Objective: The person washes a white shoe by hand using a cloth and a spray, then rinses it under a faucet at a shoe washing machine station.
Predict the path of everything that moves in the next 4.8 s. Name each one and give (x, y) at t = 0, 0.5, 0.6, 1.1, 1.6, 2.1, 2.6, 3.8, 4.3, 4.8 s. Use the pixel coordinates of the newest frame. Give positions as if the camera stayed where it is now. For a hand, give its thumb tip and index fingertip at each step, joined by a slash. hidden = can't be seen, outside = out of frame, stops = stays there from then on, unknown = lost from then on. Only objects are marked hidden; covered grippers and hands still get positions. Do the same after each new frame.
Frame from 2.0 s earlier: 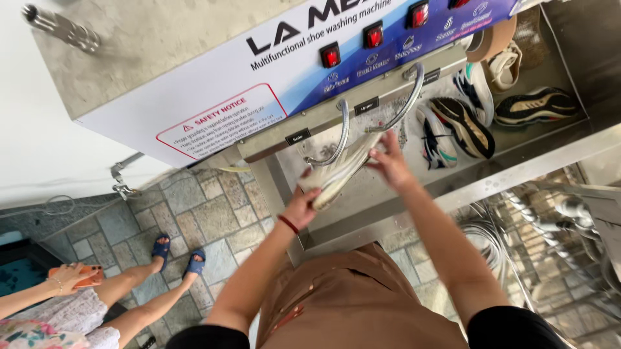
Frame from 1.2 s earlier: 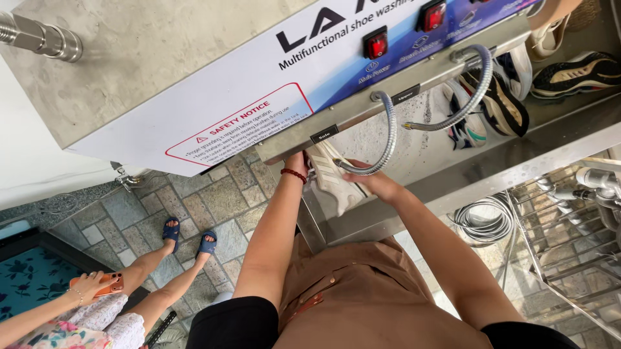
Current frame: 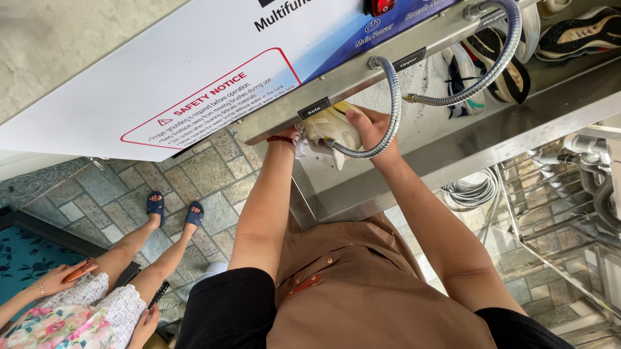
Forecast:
white sneaker: (332, 128) (330, 138) (333, 141) (343, 158) (319, 135) (314, 132) (318, 128) (321, 139) (322, 142) (328, 136)
left hand: (266, 102)/(282, 93) (273, 101)/(288, 92) (277, 102)/(291, 93) (294, 97)/(310, 94) (268, 87)/(281, 79) (267, 91)/(279, 83) (273, 94)/(284, 86) (289, 122)/(301, 119) (306, 122)/(298, 111) (310, 119)/(309, 113)
right hand: (352, 113)/(347, 108) (348, 127)/(351, 118) (356, 137)/(360, 126) (368, 171)/(376, 155) (336, 126)/(336, 115) (328, 109)/(323, 111) (338, 98)/(327, 112) (329, 88)/(317, 88) (321, 94)/(316, 92) (332, 91)/(326, 91)

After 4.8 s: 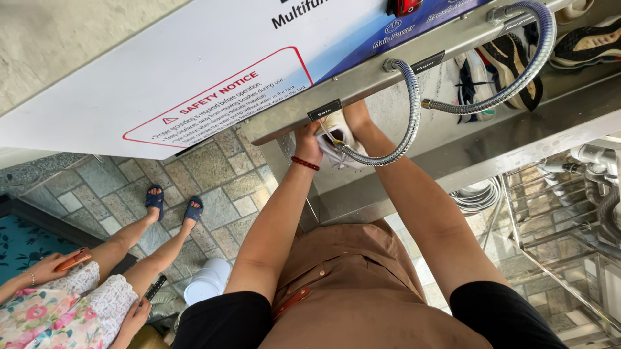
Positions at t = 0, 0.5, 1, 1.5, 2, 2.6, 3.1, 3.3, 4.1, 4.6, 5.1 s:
white sneaker: (335, 138) (328, 144) (332, 142) (347, 147) (349, 144) (352, 132) (335, 126) (356, 122) (335, 130) (357, 170) (354, 171)
left hand: (317, 120)/(316, 114) (305, 124)/(305, 118) (311, 121)/(316, 118) (291, 112)/(311, 102) (283, 113)/(302, 105) (279, 125)/(295, 115) (275, 129)/(288, 116) (282, 123)/(292, 121) (272, 124)/(293, 117) (302, 138)/(314, 124) (336, 153)/(340, 116)
right hand: (340, 92)/(334, 91) (327, 99)/(325, 97) (338, 94)/(335, 93) (344, 136)/(339, 117) (334, 119)/(327, 113) (376, 116)/(354, 107) (369, 100)/(358, 93) (394, 94)/(380, 97) (381, 106)/(363, 104) (405, 181)/(380, 156) (370, 165)/(355, 163)

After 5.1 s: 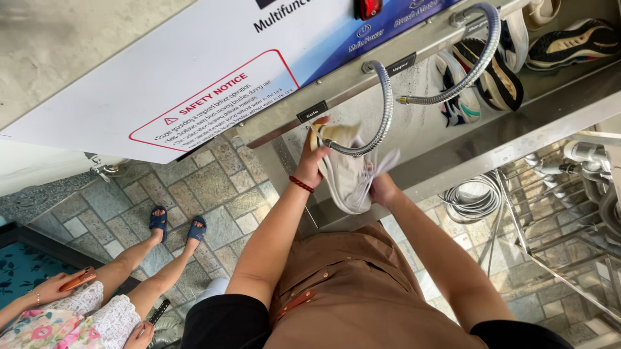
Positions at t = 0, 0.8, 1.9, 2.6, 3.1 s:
white sneaker: (347, 172) (314, 151) (324, 151) (319, 158) (327, 143)
left hand: (328, 152)/(330, 119) (276, 114)/(290, 109) (288, 110)/(298, 104) (284, 107)/(294, 101) (290, 100)/(297, 94)
right hand: (363, 167)/(350, 167) (319, 137)/(303, 145) (333, 133)/(312, 143) (328, 138)/(308, 147) (336, 116)/(312, 132)

